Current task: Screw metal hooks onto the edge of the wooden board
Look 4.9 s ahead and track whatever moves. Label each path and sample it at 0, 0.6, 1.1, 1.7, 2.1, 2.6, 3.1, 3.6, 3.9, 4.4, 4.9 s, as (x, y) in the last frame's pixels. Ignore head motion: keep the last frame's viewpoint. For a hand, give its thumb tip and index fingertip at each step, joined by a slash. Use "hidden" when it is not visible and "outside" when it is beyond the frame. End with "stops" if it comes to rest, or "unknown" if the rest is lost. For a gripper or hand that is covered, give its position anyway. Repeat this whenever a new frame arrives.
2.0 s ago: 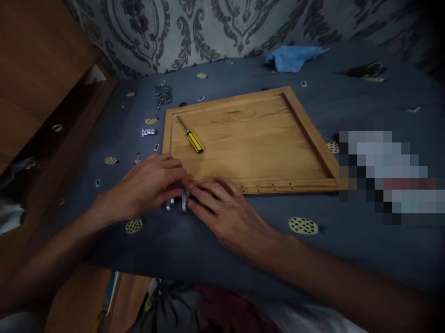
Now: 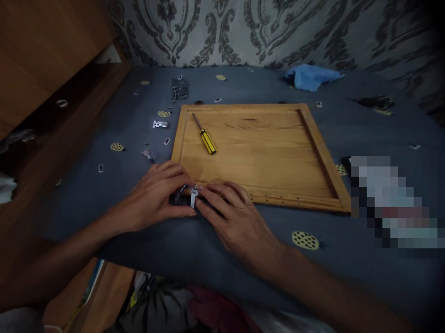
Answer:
yellow and black screwdriver: (206, 138) (206, 138) (206, 138) (205, 137) (247, 136) (267, 156) (250, 166) (236, 167) (215, 154) (197, 149) (181, 151)
right hand: (205, 211)/(193, 200) (209, 210)/(191, 200) (223, 201)/(200, 193) (212, 144)/(207, 139) (230, 89)/(254, 105) (228, 160)/(232, 163) (216, 172)/(217, 173) (203, 176)/(210, 175) (185, 169)/(197, 165) (176, 165)/(188, 161) (163, 169)/(184, 167)

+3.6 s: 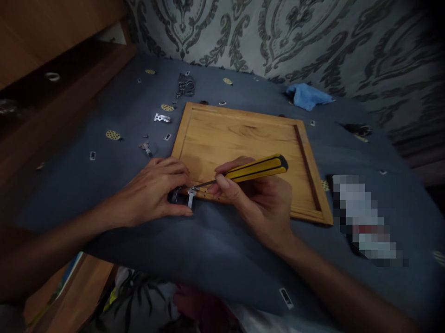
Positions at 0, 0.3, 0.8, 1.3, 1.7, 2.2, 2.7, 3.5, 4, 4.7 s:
yellow and black screwdriver: (245, 173) (227, 157) (210, 150) (196, 150) (201, 146) (237, 143) (234, 153) (237, 155) (237, 156) (237, 162)
right hand: (211, 177)/(215, 177) (195, 168)/(204, 165) (188, 164)/(196, 160) (177, 167)/(193, 166) (177, 168)/(197, 164) (205, 147)/(225, 154) (217, 155)/(224, 157) (216, 156)/(224, 156) (211, 163)/(220, 158) (210, 170)/(221, 165)

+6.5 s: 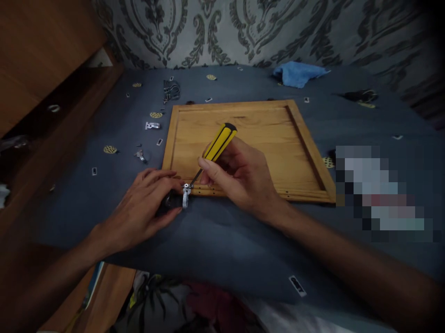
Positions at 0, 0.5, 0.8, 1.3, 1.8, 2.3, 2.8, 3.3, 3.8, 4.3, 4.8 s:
yellow and black screwdriver: (215, 151) (215, 150) (215, 150) (215, 151) (215, 151) (215, 152) (223, 148) (220, 149) (192, 157) (174, 157) (157, 162)
left hand: (179, 206)/(185, 191) (169, 209)/(170, 172) (171, 206)/(171, 172) (173, 209)/(171, 173) (190, 210)/(189, 169) (187, 207)/(187, 165) (187, 208)/(189, 168) (178, 209)/(176, 167) (173, 209)/(171, 172) (155, 185)/(155, 151) (172, 161)/(165, 142)
right hand: (190, 164)/(207, 164) (193, 163)/(206, 166) (192, 162)/(206, 165) (191, 161)/(206, 164) (189, 165)/(206, 164) (189, 164)/(206, 166) (194, 158)/(211, 155) (194, 157)/(207, 158) (169, 169)/(183, 165) (158, 171)/(168, 172) (156, 203)/(163, 168)

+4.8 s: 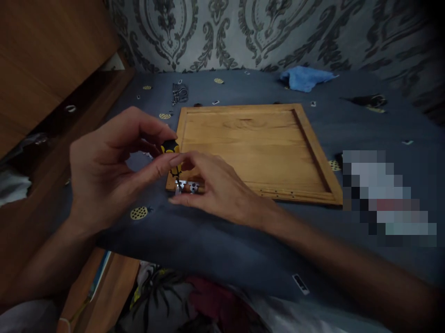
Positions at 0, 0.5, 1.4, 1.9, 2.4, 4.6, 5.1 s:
yellow and black screwdriver: (172, 157) (166, 157) (166, 155) (168, 155) (157, 152) hidden hidden
left hand: (185, 157)/(181, 139) (175, 164)/(173, 135) (179, 157)/(174, 137) (172, 153)/(174, 129) (168, 150)/(156, 124) unknown
right hand: (165, 198)/(172, 166) (168, 205)/(173, 172) (170, 201)/(174, 171) (170, 201)/(174, 171) (170, 202)/(175, 174) (169, 203)/(177, 179) (170, 202)/(176, 177)

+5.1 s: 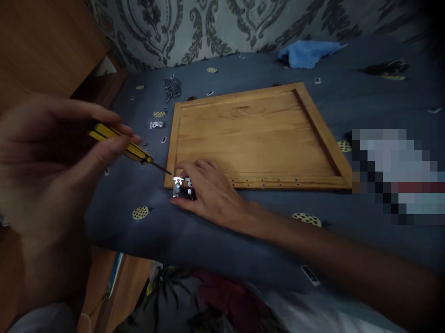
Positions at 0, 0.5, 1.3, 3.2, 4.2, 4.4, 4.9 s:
yellow and black screwdriver: hidden (130, 150) (147, 158) (168, 143) (162, 146) stops
right hand: (170, 200)/(175, 175) (170, 201)/(174, 175) (170, 201)/(174, 176) (195, 268)/(178, 267) (210, 190)/(193, 182) (209, 190)/(193, 183) (204, 192)/(195, 188)

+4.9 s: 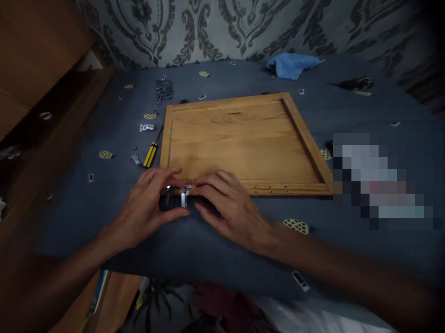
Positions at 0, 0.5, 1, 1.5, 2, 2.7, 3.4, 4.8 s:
left hand: (190, 210)/(184, 171) (190, 212)/(184, 172) (185, 185)/(187, 187) (187, 185)/(187, 192) (187, 187)/(187, 195) (187, 197)/(191, 185) (185, 207)/(189, 179) (181, 187)/(184, 182)

